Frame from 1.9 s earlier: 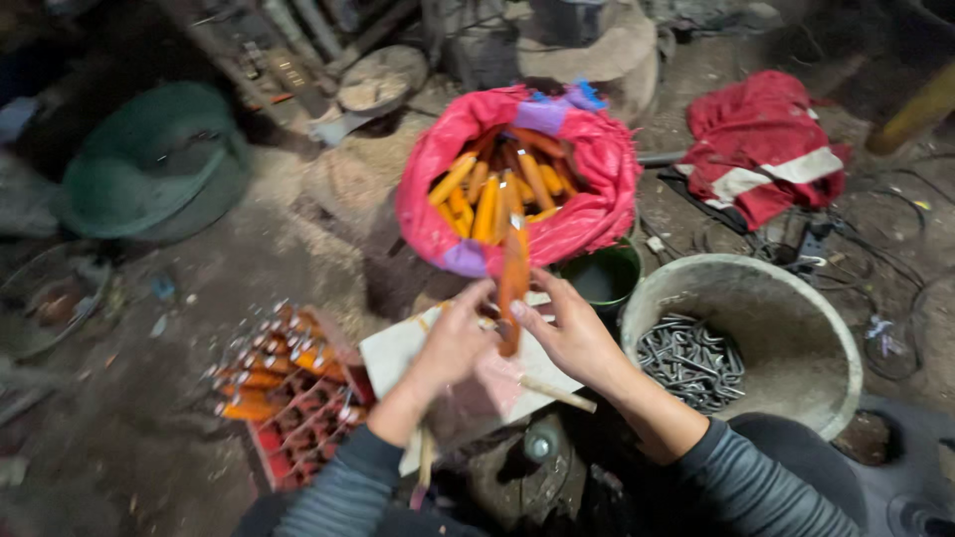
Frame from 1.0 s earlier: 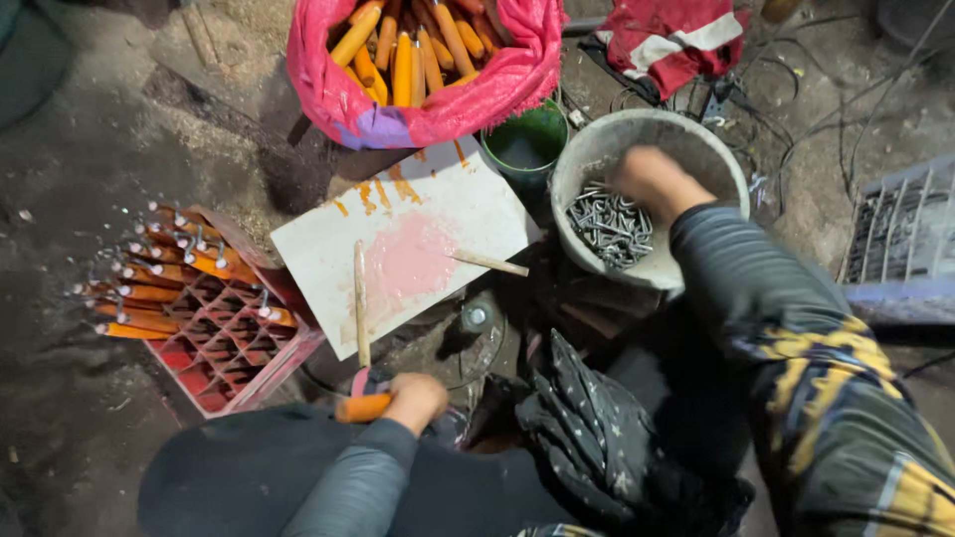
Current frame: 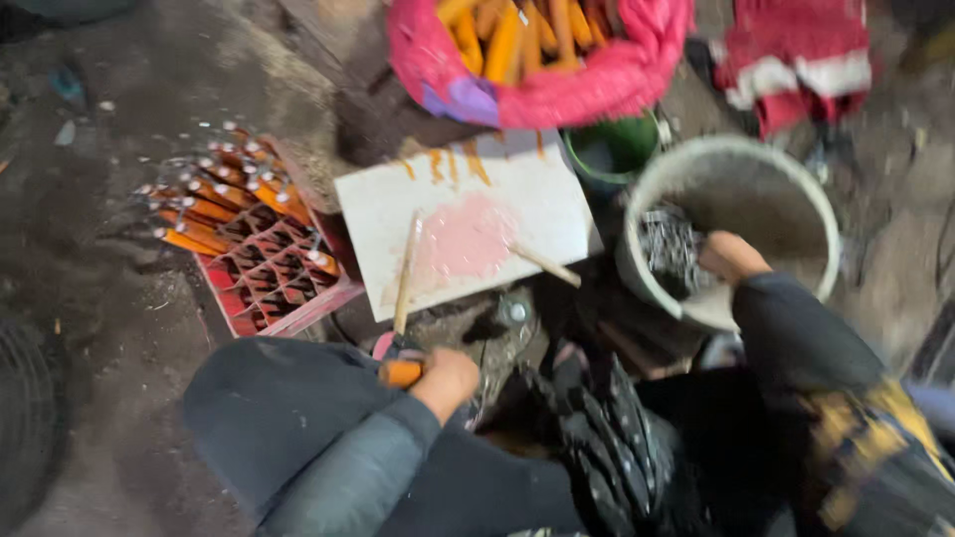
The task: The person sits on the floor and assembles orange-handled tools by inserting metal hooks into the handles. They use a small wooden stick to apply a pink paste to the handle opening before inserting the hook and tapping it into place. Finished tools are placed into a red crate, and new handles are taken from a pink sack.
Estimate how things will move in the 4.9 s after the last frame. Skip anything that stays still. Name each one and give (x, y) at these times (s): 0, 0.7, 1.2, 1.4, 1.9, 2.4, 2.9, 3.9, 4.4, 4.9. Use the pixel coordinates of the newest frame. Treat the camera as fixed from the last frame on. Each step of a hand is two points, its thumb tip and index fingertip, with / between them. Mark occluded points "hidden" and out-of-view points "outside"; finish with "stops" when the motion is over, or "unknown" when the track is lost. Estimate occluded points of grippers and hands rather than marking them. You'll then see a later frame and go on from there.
orange wooden tool handle: (415, 373) (428, 382) (440, 369) (451, 365) (482, 355) (426, 332) (427, 322) (383, 275) (387, 264) (408, 289)
bent metal hook: (698, 248) (472, 250) (483, 257) (490, 255) (496, 263) (482, 262) (500, 252) (486, 221) (476, 234) (461, 277)
left hand: (465, 380)/(464, 376) (481, 366)/(481, 363) (480, 378)/(483, 373) (479, 378)/(481, 371) (486, 372)/(483, 355) (435, 334)/(425, 333) (433, 329)/(432, 325) (399, 285)/(391, 258) (411, 275)/(398, 242) (422, 303)/(427, 273)
right hand: (693, 251)/(702, 256) (492, 258)/(495, 244) (501, 256)/(504, 258) (509, 270)/(510, 272) (515, 261)/(523, 260) (497, 263)/(506, 272) (515, 270)/(526, 270) (506, 240)/(520, 263) (497, 252)/(511, 282) (467, 298)/(487, 292)

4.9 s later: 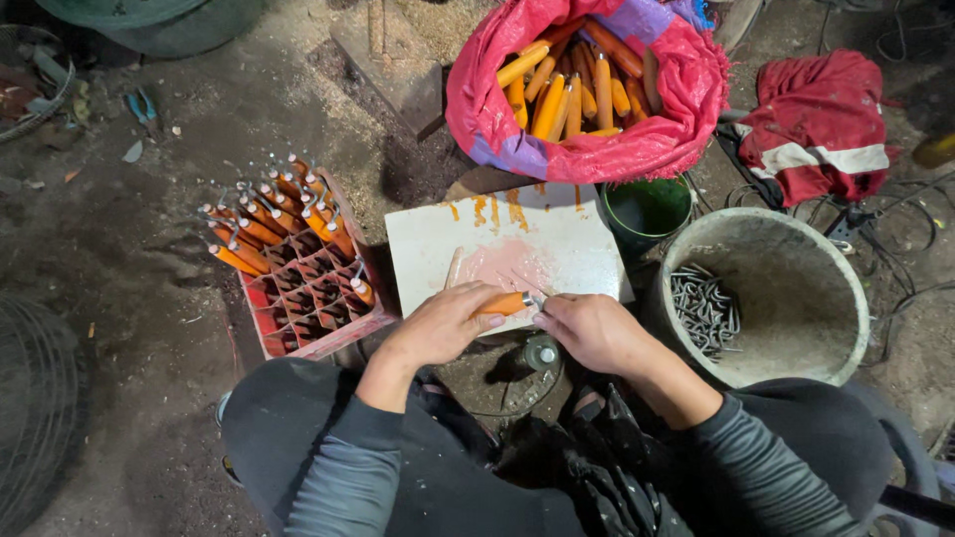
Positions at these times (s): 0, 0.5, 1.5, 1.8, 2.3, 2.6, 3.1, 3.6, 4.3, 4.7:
orange wooden tool handle: (486, 309) (479, 318) (476, 329) (449, 312) (440, 294) (433, 291) (463, 286) (463, 288) (471, 331) (474, 334)
bent metal hook: (537, 303) (543, 303) (533, 319) (550, 283) (540, 302) (520, 298) (525, 271) (543, 268) (536, 307) (529, 320)
left hand: (500, 323)/(503, 297) (494, 327)/(498, 299) (495, 334)/(507, 326) (462, 312)/(460, 315) (453, 296)/(430, 282) (444, 295)/(435, 282) (477, 296)/(470, 268) (474, 295)/(473, 266) (487, 321)/(504, 322) (497, 331)/(506, 321)
right hand: (542, 322)/(560, 319) (547, 326)/(563, 322) (531, 335)/(552, 332) (571, 298)/(582, 315) (549, 315)/(561, 323) (531, 306)/(537, 329) (544, 284)/(550, 316) (557, 288)/(572, 303) (545, 326)/(563, 324) (527, 338)/(544, 333)

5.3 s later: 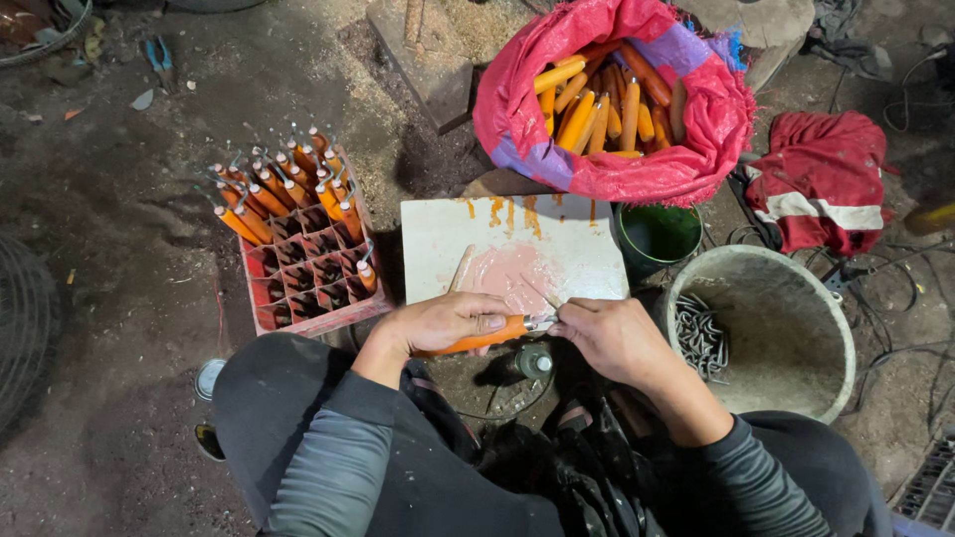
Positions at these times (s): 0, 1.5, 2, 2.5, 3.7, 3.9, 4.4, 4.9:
orange wooden tool handle: (472, 336) (469, 343) (479, 295) (442, 282) (493, 267) (495, 269) (475, 274) (483, 304)
bent metal hook: (548, 319) (539, 330) (587, 271) (540, 300) (544, 265) (543, 268) (553, 269) (555, 294)
left hand: (503, 324)/(517, 326) (503, 321)/(516, 341) (490, 301)/(498, 283) (463, 237)/(456, 238) (509, 280)/(501, 252) (512, 281)/(504, 253) (491, 285)/(498, 250) (503, 311)/(516, 287)
right hand: (557, 330)/(572, 325) (547, 339)/(560, 334) (614, 292)/(612, 314) (553, 312)/(549, 329) (570, 280)/(571, 311) (567, 284)/(569, 314) (567, 284)/(569, 314) (570, 311)/(590, 313)

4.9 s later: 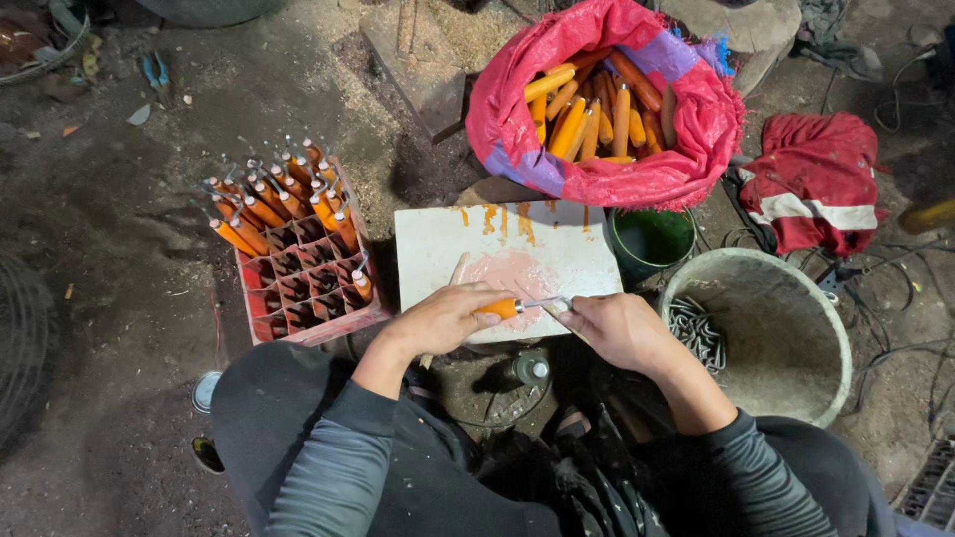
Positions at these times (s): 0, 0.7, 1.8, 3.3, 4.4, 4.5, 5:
orange wooden tool handle: (477, 315) (478, 344) (482, 347) (486, 337) (480, 351) stops
bent metal hook: (549, 303) (545, 332) (547, 336) (545, 331) (545, 337) stops
left hand: (498, 321)/(511, 296) (507, 332)/(531, 325) (511, 324)/(520, 344) (512, 317)/(517, 332) (508, 335)/(523, 340) (507, 332)/(522, 341) (509, 333)/(523, 348)
right hand: (564, 320)/(585, 321) (544, 347)/(557, 335) (558, 345)/(578, 338) (558, 344)/(578, 339) (555, 350)/(579, 346) (552, 350)/(577, 346) (550, 354)/(568, 349)

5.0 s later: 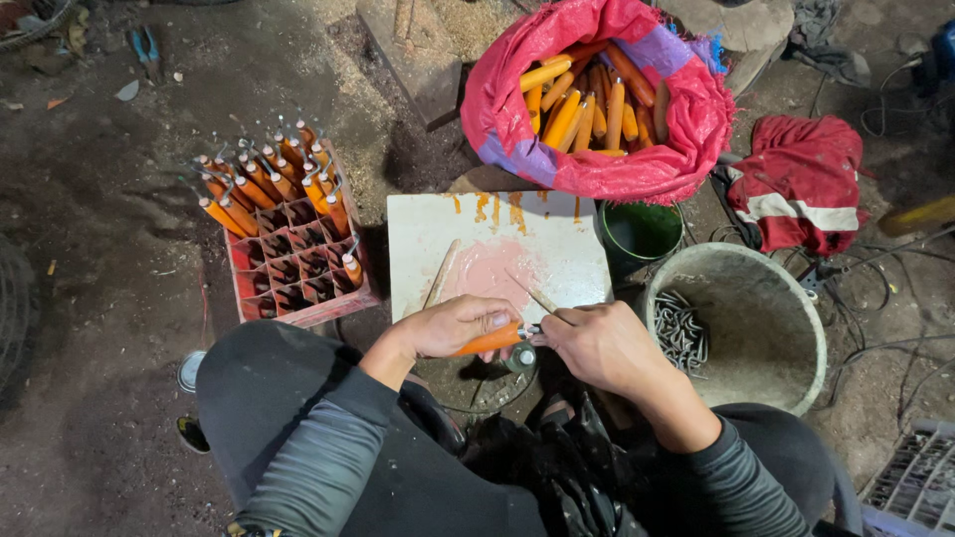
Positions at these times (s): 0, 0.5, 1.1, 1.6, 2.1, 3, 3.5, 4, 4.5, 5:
orange wooden tool handle: (479, 340) (523, 295) (519, 301) (524, 297) (502, 314) (492, 331) (510, 312) (497, 324) (494, 336) (500, 321)
bent metal hook: (537, 330) (504, 215) (505, 205) (511, 204) (476, 218) (471, 224) (496, 213) (467, 221) (471, 227) (498, 229)
left hand: (506, 318)/(519, 335) (509, 252)/(515, 243) (489, 251)/(468, 208) (497, 255)/(482, 223) (518, 271)/(500, 231) (515, 285)/(487, 258) (506, 272)/(462, 199) (508, 274)/(489, 239) (514, 285)/(487, 261) (527, 278)/(517, 258)
right hand: (546, 340)/(564, 336) (526, 305)/(522, 276) (496, 308)/(502, 298) (500, 305)/(506, 298) (482, 334)/(489, 324) (512, 309)/(481, 331) (530, 287)/(492, 309) (506, 309)/(487, 301) (506, 317)/(478, 317) (516, 302)/(511, 293)

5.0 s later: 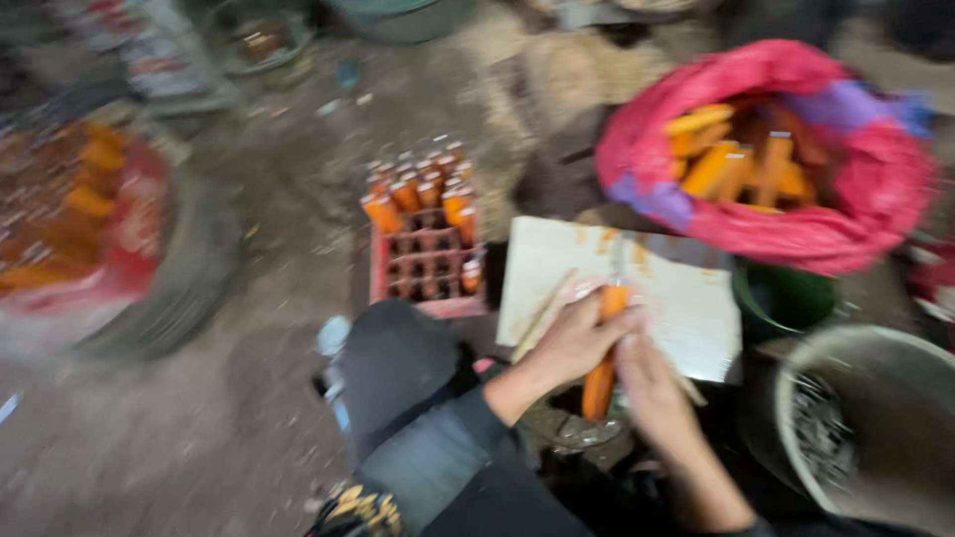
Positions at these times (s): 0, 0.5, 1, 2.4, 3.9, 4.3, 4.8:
orange wooden tool handle: (604, 351) (584, 347) (586, 344) (545, 287) (568, 294) (555, 307) (571, 334)
bent metal hook: (618, 261) (652, 328) (653, 337) (613, 353) (635, 311) (652, 318) (641, 337)
left hand: (641, 312)/(632, 291) (630, 364)/(631, 344) (615, 370)/(612, 355) (556, 295)/(550, 271) (586, 308)/(590, 281) (575, 325)/(596, 299) (588, 349)/(608, 336)
right hand: (625, 335)/(619, 326) (659, 350)/(648, 321) (666, 358)/(679, 354) (626, 362)/(622, 385) (657, 332)/(657, 361) (666, 341)/(682, 355) (654, 356)/(675, 353)

